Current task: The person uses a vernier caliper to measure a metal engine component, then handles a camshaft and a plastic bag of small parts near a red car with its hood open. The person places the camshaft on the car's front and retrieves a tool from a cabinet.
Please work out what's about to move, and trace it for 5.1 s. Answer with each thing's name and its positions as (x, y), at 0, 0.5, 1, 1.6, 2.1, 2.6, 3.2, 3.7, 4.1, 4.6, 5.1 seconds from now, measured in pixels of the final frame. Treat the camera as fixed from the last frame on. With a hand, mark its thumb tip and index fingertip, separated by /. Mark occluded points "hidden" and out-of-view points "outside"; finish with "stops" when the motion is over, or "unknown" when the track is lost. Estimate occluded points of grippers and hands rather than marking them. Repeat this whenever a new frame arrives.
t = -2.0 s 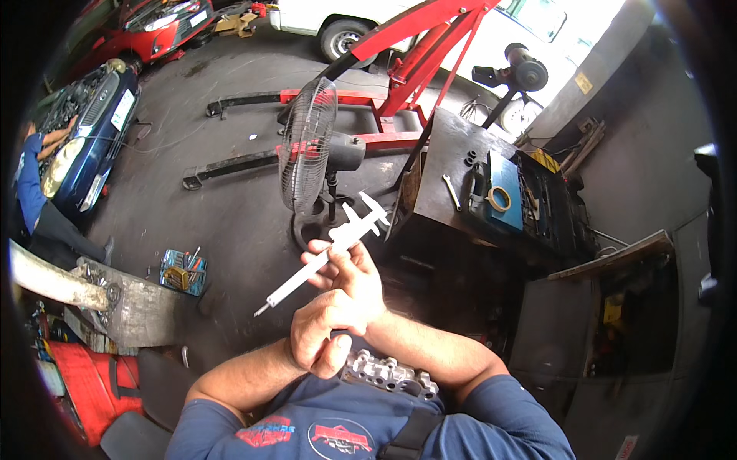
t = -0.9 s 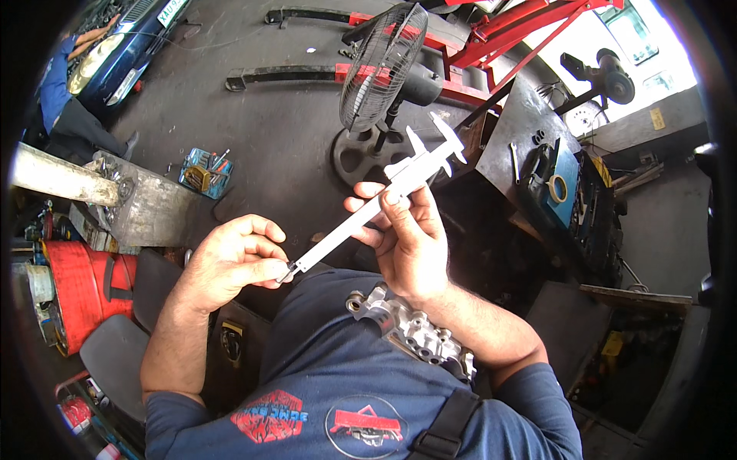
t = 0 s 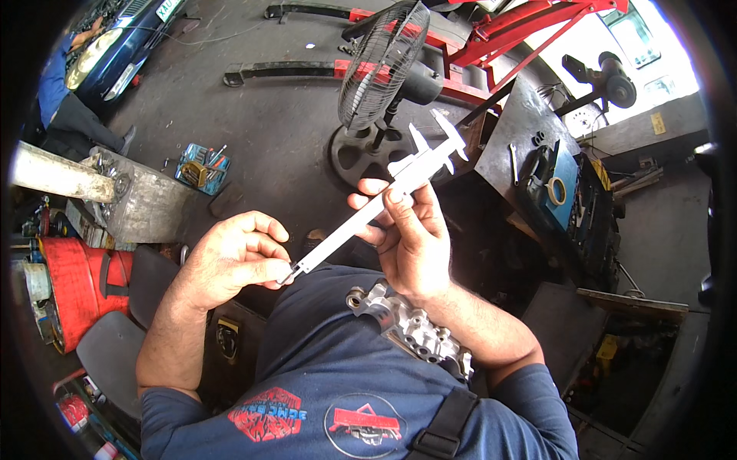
silver vernier caliper: (380, 201) (382, 202) (405, 196) (403, 190) (400, 196) (398, 202) (400, 211) (402, 210) (437, 201) (433, 193) (477, 318)
small metal cylindrical insert: (288, 278) (289, 281) (266, 232) (280, 216) (276, 217) (272, 225) (273, 234) (273, 233) (292, 272) hidden hidden
left hand: (285, 266)/(282, 236) (284, 268)/(288, 246) (254, 222)/(259, 209) (270, 223)/(246, 185) (268, 224)/(244, 187) (265, 234)/(238, 195) (270, 245)/(236, 211) (266, 242)/(236, 205) (293, 249)/(296, 261) (410, 353)/(434, 321) (422, 343)/(434, 322)
right hand: (400, 191)/(394, 178) (402, 193)/(397, 177) (425, 190)/(429, 166) (429, 191)/(435, 164) unknown

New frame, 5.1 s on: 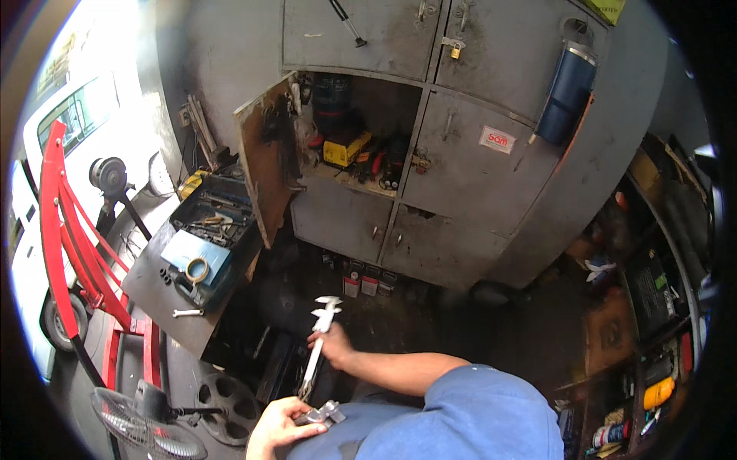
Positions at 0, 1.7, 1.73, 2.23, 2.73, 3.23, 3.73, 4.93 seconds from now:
aluminium camshaft bearing cap: (317, 417) outside outside hidden hidden hidden hidden hidden
left hand: (324, 432)/(310, 417) outside outside unknown
right hand: (316, 331)/(315, 327) (347, 231)/(330, 241) (354, 236)/(338, 248) outside unknown

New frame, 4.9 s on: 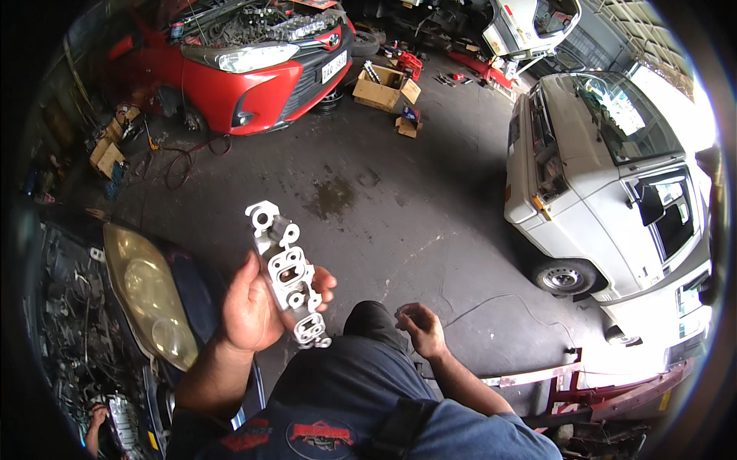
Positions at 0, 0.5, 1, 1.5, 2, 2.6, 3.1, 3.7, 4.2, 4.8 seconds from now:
aluminium camshaft bearing cap: (289, 276) (306, 148) (314, 68) (309, 29) (305, 21) (306, 12) (303, 8) (292, 13) (296, 17) (350, 7)
small metal cylindrical insert: (398, 316) (371, 199) (351, 58) (312, 21) (308, 15) (313, 8) (308, 7) (296, 11) (301, 16) (358, 6)
left hand: (246, 250)/(310, 264) (313, 141)/(313, 138) (323, 69)/(315, 65) (312, 29)/(309, 28) (307, 22)/(304, 21) (314, 13)/(305, 10) (311, 9)/(303, 8) (298, 14)/(291, 13) (301, 19)/(298, 15) (352, 6)/(351, 6)
right hand: (400, 316)/(400, 311) (373, 197)/(373, 198) (352, 61)/(352, 54) (314, 24)/(315, 18) (310, 19)/(312, 13) (316, 10)/(315, 6) (313, 9)/(311, 6) (300, 12)/(298, 10) (304, 16)/(305, 15) (360, 7)/(360, 6)

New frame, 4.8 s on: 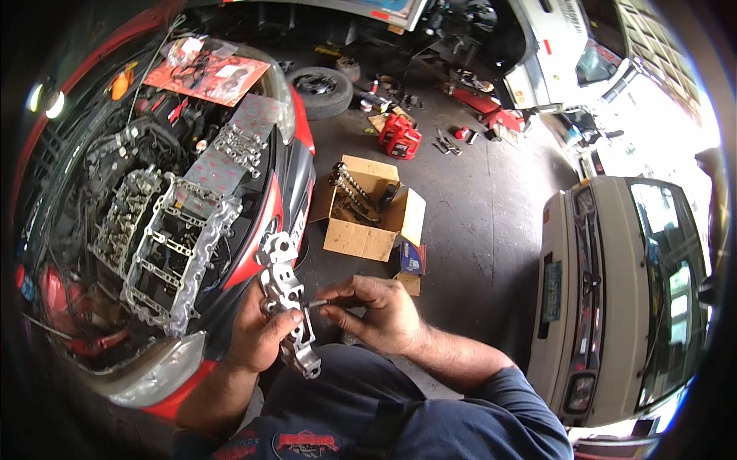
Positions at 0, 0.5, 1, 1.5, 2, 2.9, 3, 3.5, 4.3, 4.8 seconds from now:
aluminium camshaft bearing cap: (288, 305) (260, 204) (208, 164) (186, 175) (192, 175) (206, 143) (208, 143) (215, 135) (210, 115) (215, 138)
small metal cylindrical insert: (317, 304) (278, 201) hidden hidden hidden hidden hidden hidden hidden hidden
left hand: (296, 312)/(289, 272) (280, 220)/(254, 182) (225, 184)/(195, 143) (202, 187)/(176, 161) (209, 189)/(189, 162) (222, 146)/(198, 137) (224, 142)/(196, 139) (235, 131)/(202, 133) (240, 112)/(199, 113) (247, 143)/(195, 132)
right hand: (327, 318)/(327, 299) (291, 215)/(294, 194) (230, 167)/(230, 149) (210, 180)/(206, 166) (217, 179)/(210, 170) (234, 136)/(223, 130) (232, 130)/(222, 126) (237, 113)/(229, 115) (238, 99)/(224, 99) (239, 105)/(228, 107)

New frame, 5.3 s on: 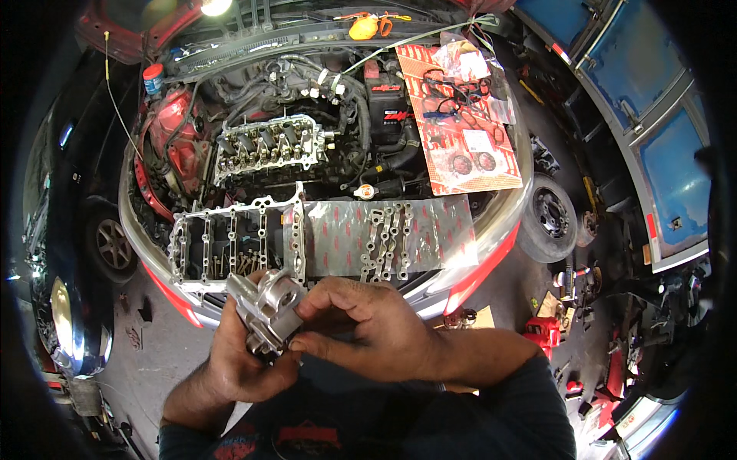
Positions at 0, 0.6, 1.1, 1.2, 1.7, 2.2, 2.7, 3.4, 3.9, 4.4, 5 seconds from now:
aluminium camshaft bearing cap: (269, 316) (254, 304) (250, 316) (253, 314) (246, 282) (290, 300) (277, 311) (277, 310) (287, 292) (285, 295) (272, 291)
left hand: (288, 354)/(263, 271) (219, 298)/(278, 243) (211, 283)/(275, 251) (220, 286)/(273, 249) (222, 283)/(237, 230) (299, 325)/(282, 271) (292, 341)/(266, 276) (280, 326)/(263, 281) (229, 270)/(266, 261) (227, 273)/(268, 261) (227, 292)/(245, 249)
right hand: (299, 345)/(304, 316) (307, 325)/(287, 270) (302, 348)/(283, 272) (300, 351)/(282, 269) (293, 314)/(279, 292) (321, 296)/(310, 308) (316, 308)/(302, 310) (314, 314)/(295, 320) (324, 284)/(288, 314) (321, 295)/(286, 316) (308, 354)/(292, 302)

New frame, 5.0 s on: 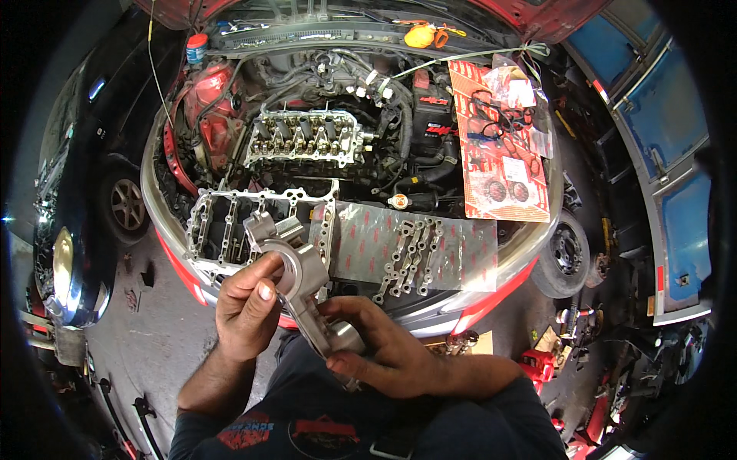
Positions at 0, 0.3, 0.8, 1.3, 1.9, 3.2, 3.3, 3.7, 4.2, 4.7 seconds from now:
aluminium camshaft bearing cap: (305, 293) (305, 286) (308, 293) (331, 278) (337, 268) (373, 278) (371, 277) (368, 274) (373, 275) (380, 261)
left hand: (258, 287)/(280, 244) (267, 299)/(275, 252) (283, 318)/(289, 261) (305, 284)/(303, 274) (312, 276)/(316, 256) (355, 283)/(357, 270) (355, 282)/(356, 270) (349, 285)/(350, 271) (345, 289)/(345, 280) (352, 284)/(351, 274)
right hand: (333, 361)/(323, 307) (334, 353)/(329, 301) (332, 361)/(325, 296) (340, 337)/(354, 281) (352, 321)/(361, 268) (354, 306)/(371, 284) (355, 306)/(373, 284) (363, 318)/(388, 263) (364, 318)/(383, 265) (374, 309)/(392, 259)

